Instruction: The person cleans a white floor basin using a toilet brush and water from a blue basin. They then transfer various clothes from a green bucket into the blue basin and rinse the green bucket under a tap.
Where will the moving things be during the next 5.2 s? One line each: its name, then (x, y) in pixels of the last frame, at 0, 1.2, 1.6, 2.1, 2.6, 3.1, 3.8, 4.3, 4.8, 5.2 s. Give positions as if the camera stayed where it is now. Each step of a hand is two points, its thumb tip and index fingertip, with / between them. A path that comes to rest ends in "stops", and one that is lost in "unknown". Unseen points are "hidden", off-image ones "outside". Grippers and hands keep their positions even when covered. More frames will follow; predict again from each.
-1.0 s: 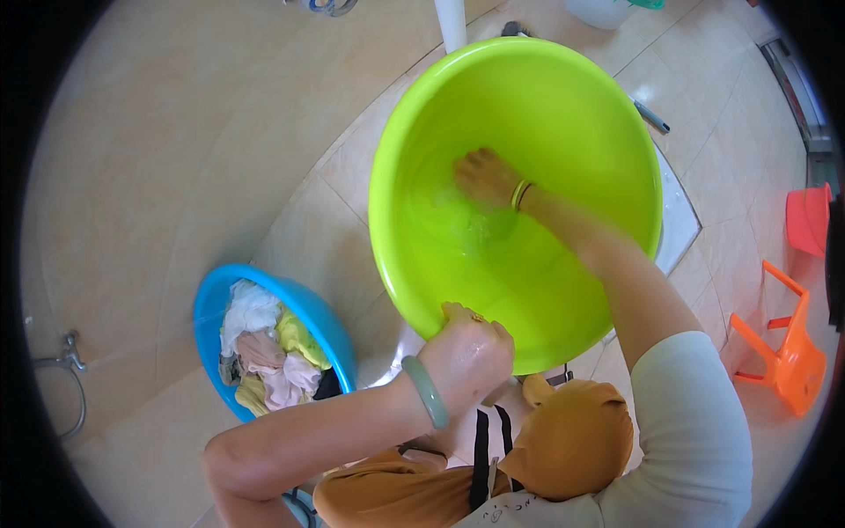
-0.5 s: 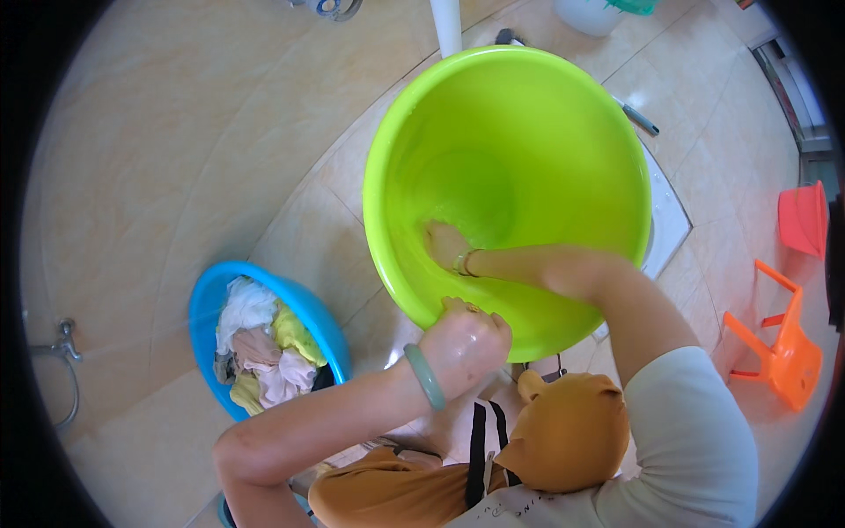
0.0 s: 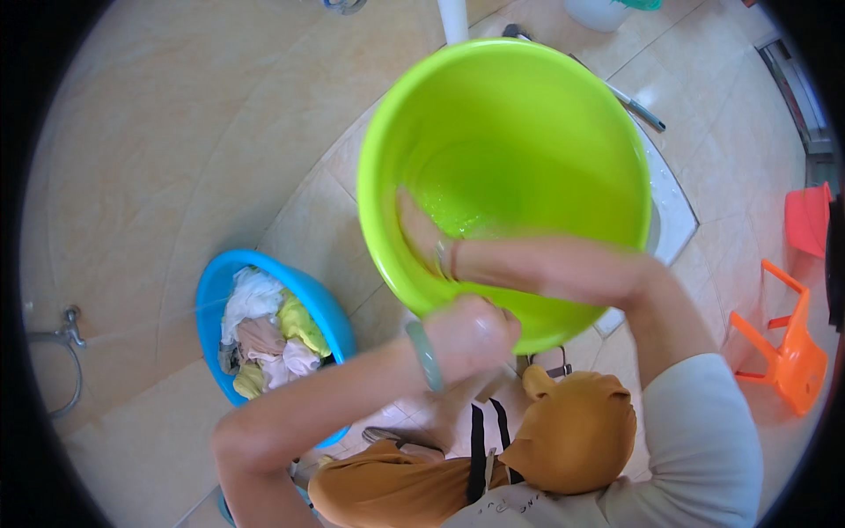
lime green plastic bucket: (502, 194) (480, 193) (481, 198) (492, 198) (489, 194) (496, 194) (521, 157) (507, 134) (511, 119) (523, 112)
left hand: (484, 342)/(490, 325) (443, 323)/(457, 312) (448, 327)/(455, 319) (460, 325)/(468, 315) (463, 320)/(471, 312) (451, 317)/(466, 305) (582, 286)/(590, 258) (569, 270)/(577, 235) (579, 237)/(579, 208) (577, 232)/(581, 198)
right hand: (398, 190)/(382, 197) (351, 250)/(317, 225) (368, 127)/(357, 89) (328, 210)/(317, 175) (406, 112)/(371, 75) (540, 82)/(558, 78) (607, 105)/(610, 123) (581, 170)/(582, 163) (564, 190)/(561, 183) (574, 186)/(570, 177)

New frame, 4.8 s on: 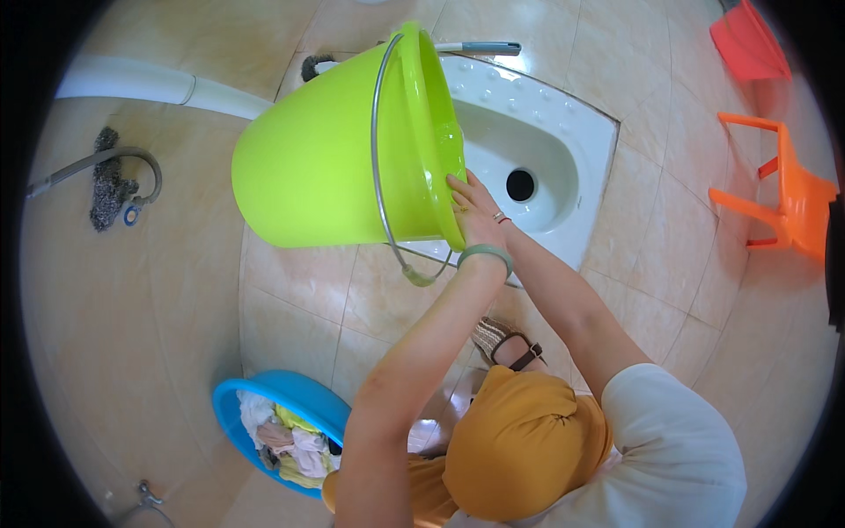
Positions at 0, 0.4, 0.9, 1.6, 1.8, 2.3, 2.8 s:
lime green plastic bucket: (354, 148) (360, 135) (385, 117) (336, 145) (300, 216) (261, 332) (236, 342)
left hand: (481, 224)/(467, 194) (479, 217)/(464, 181) (488, 219)/(470, 186) (476, 210)/(452, 174) (441, 245)/(426, 203) (344, 299)/(291, 271) (295, 348)/(261, 325)
right hand: (450, 178)/(449, 168) (452, 173)/(451, 160) (445, 178)/(441, 165) (430, 160)/(427, 139) (409, 185)/(404, 160) (279, 239)/(271, 217) (190, 263)/(181, 235)

